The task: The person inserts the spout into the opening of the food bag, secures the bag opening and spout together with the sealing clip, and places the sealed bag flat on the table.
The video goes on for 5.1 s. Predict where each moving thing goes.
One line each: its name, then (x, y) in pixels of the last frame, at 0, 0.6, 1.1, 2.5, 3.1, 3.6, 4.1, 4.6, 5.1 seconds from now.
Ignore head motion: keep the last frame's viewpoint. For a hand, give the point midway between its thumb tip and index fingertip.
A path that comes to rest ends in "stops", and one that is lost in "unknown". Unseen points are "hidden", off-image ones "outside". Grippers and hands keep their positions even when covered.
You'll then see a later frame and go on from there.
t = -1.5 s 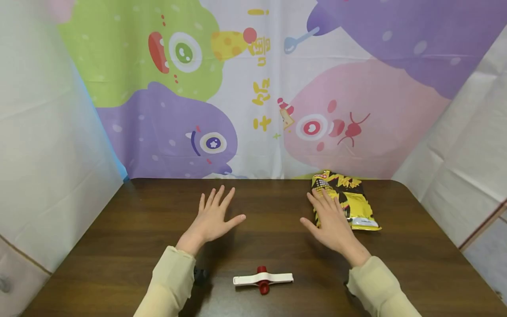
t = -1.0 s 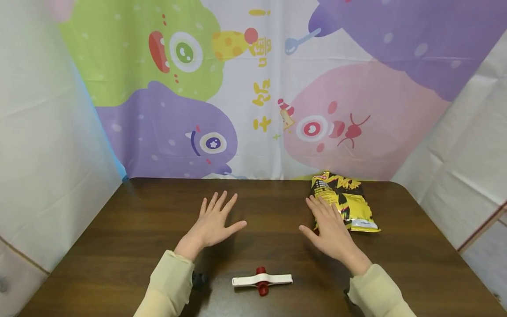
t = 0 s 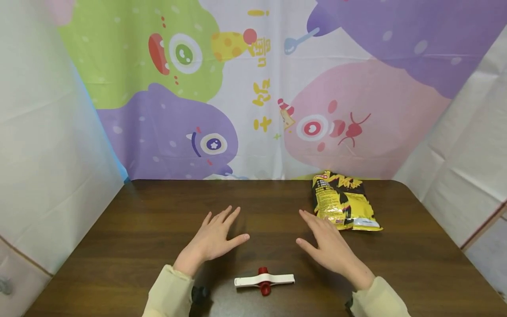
left hand: (243, 218) (243, 227) (244, 233) (248, 258) (250, 276) (251, 284) (250, 282) stops
right hand: (294, 222) (290, 231) (287, 240) (281, 264) (280, 271) stops

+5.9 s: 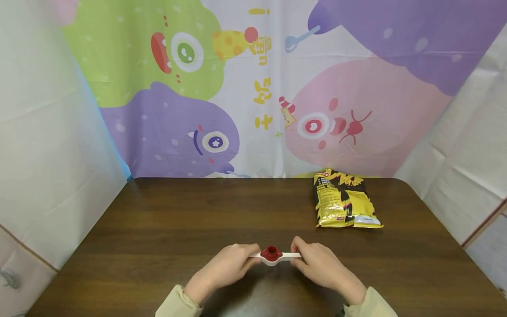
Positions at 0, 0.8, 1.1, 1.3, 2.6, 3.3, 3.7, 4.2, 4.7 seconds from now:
white sealing clip: (273, 260) (273, 252) (271, 251) stops
red plastic spout: (272, 254) (272, 245) (271, 244) (271, 242) (270, 240) stops
left hand: (256, 258) (258, 248) (258, 246) (258, 245) (258, 242) (263, 241) (267, 240) stops
right hand: (287, 252) (288, 247) (287, 247) (286, 246) (284, 243) (284, 245) (283, 245) (282, 244) (284, 239)

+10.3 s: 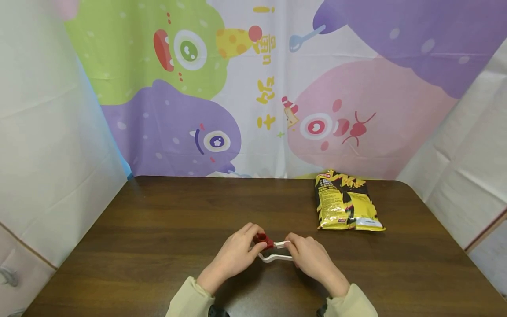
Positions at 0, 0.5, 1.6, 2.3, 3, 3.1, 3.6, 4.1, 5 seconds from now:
right hand: (280, 241) (280, 242) (283, 246) (283, 249) (284, 249) (284, 250) (285, 249) (286, 243) (299, 228)

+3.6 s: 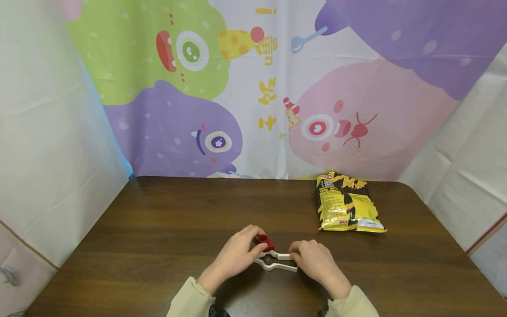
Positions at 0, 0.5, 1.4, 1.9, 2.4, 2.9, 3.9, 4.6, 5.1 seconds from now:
red plastic spout: (265, 241) (263, 240) (263, 233) (263, 231) stops
left hand: (264, 237) (262, 235) (263, 228) (263, 226) stops
right hand: (286, 250) (287, 244) (300, 229) (307, 220) (318, 209) (327, 204) (348, 199) (358, 200) (361, 203)

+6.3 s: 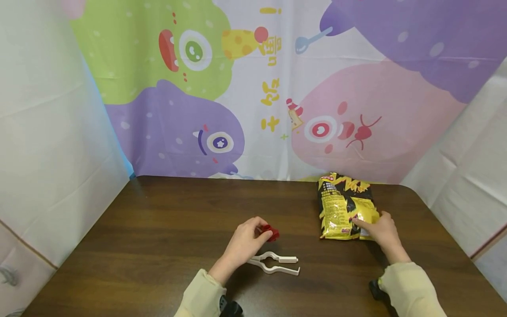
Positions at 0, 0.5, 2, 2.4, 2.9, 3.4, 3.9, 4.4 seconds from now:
red plastic spout: (269, 232) (270, 233) (275, 236) (275, 236) (276, 235) (277, 234) (278, 231) (280, 227)
yellow and black snack bag: (351, 208) (352, 207) (349, 214) (348, 216) (345, 218) (346, 219) stops
left hand: (267, 227) (268, 227) (274, 230) (274, 230) (274, 229) (274, 228) (276, 226) (279, 222)
right hand: (360, 212) (360, 214) (361, 218) (360, 222) (359, 224) (363, 219) (363, 221) (361, 224)

